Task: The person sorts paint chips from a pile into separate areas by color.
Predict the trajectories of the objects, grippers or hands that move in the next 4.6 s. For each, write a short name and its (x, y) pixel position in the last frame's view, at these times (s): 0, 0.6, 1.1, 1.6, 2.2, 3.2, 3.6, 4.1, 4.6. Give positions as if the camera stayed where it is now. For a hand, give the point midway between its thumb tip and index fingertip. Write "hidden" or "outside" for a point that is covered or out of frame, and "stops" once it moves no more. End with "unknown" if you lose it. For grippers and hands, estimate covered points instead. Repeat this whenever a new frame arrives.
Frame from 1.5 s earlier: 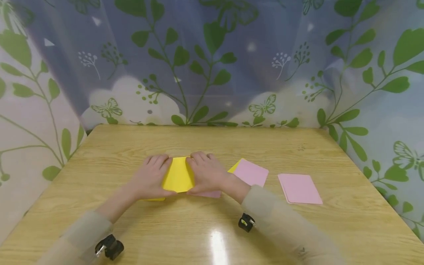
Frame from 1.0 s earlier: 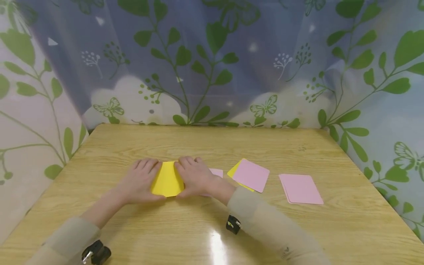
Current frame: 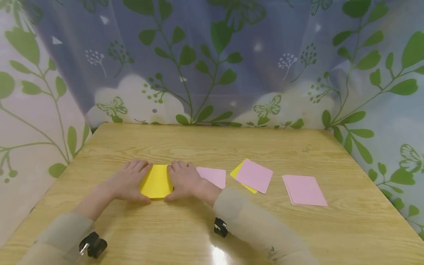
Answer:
pink paint chip: (212, 177) (212, 177) (212, 177) (212, 177) (212, 177) (212, 177) (212, 177) (221, 183) (221, 183)
left hand: (155, 180) (156, 180) (155, 182) (154, 182) (164, 174) (200, 175) (204, 178) stops
right hand: (169, 180) (169, 182) (167, 183) (167, 185) (180, 173) (213, 170) (215, 174) (216, 179) (215, 179)

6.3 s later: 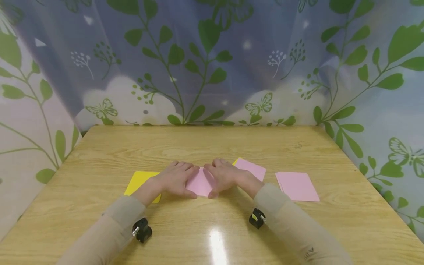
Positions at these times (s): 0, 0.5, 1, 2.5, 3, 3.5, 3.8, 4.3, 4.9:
pink paint chip: (201, 181) (201, 181) (204, 179) (254, 176) (277, 178) (296, 182) (299, 182) (299, 183) (303, 186)
left hand: (199, 178) (199, 178) (204, 176) (246, 174) (269, 177) (287, 180) (289, 181) (290, 182) (295, 185)
right hand: (207, 178) (207, 179) (208, 176) (255, 176) (277, 180) (293, 183) (296, 183) (294, 182) (298, 185)

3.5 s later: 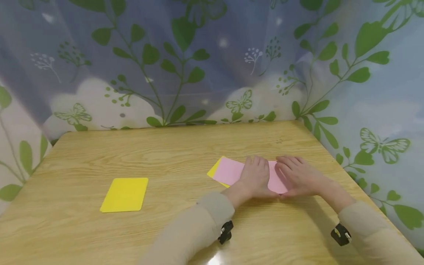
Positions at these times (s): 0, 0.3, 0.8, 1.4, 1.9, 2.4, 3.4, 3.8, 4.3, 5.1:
left hand: (269, 176) (271, 177) (272, 177) (277, 180) (276, 179) (263, 169) (227, 169) stops
right hand: (275, 179) (278, 179) (276, 178) (280, 180) (280, 180) (275, 169) (242, 170) (238, 174) (236, 174) (235, 173)

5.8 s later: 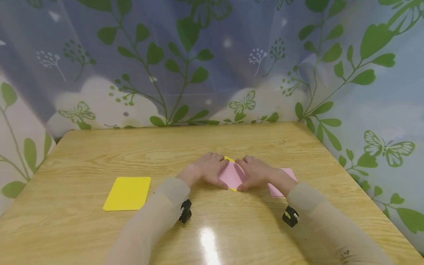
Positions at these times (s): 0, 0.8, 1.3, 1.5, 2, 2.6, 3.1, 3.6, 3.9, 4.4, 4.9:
pink paint chip: (232, 175) (231, 175) (231, 173) (230, 171) (230, 168) (239, 168) (261, 176) (273, 176) (278, 178) (283, 182) (284, 182)
left hand: (228, 172) (226, 173) (227, 170) (227, 168) (226, 166) (231, 166) (253, 173) (266, 175) (271, 176) (275, 181) (278, 181)
right hand: (236, 173) (234, 173) (233, 171) (234, 171) (235, 169) (247, 170) (265, 174) (274, 176) (279, 177) (284, 181) (285, 181)

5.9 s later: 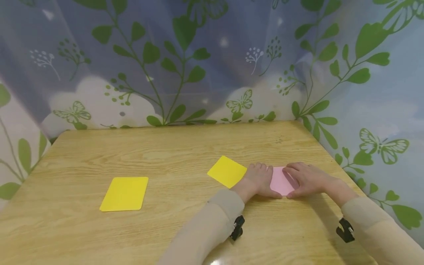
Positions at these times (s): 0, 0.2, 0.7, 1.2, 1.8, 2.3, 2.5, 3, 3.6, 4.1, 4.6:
left hand: (273, 179) (272, 178) (269, 178) (266, 178) (262, 181) (261, 182) (261, 182) (251, 175) (234, 170) (224, 169) (225, 169)
right hand: (282, 179) (281, 179) (280, 179) (283, 180) (283, 180) (282, 179) (281, 179) (274, 171) (255, 169) (237, 175) (232, 175)

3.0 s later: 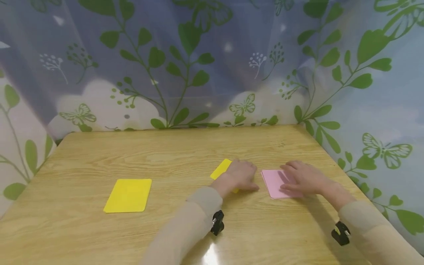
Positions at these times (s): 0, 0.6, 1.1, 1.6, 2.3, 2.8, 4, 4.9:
yellow paint chip: (223, 169) (236, 177) (232, 176) (231, 176) (229, 175) stops
left hand: (254, 178) (237, 173) (227, 172) (228, 172) (224, 172) stops
right hand: (277, 174) (258, 172) (240, 178) (235, 178) (236, 175) (234, 174) stops

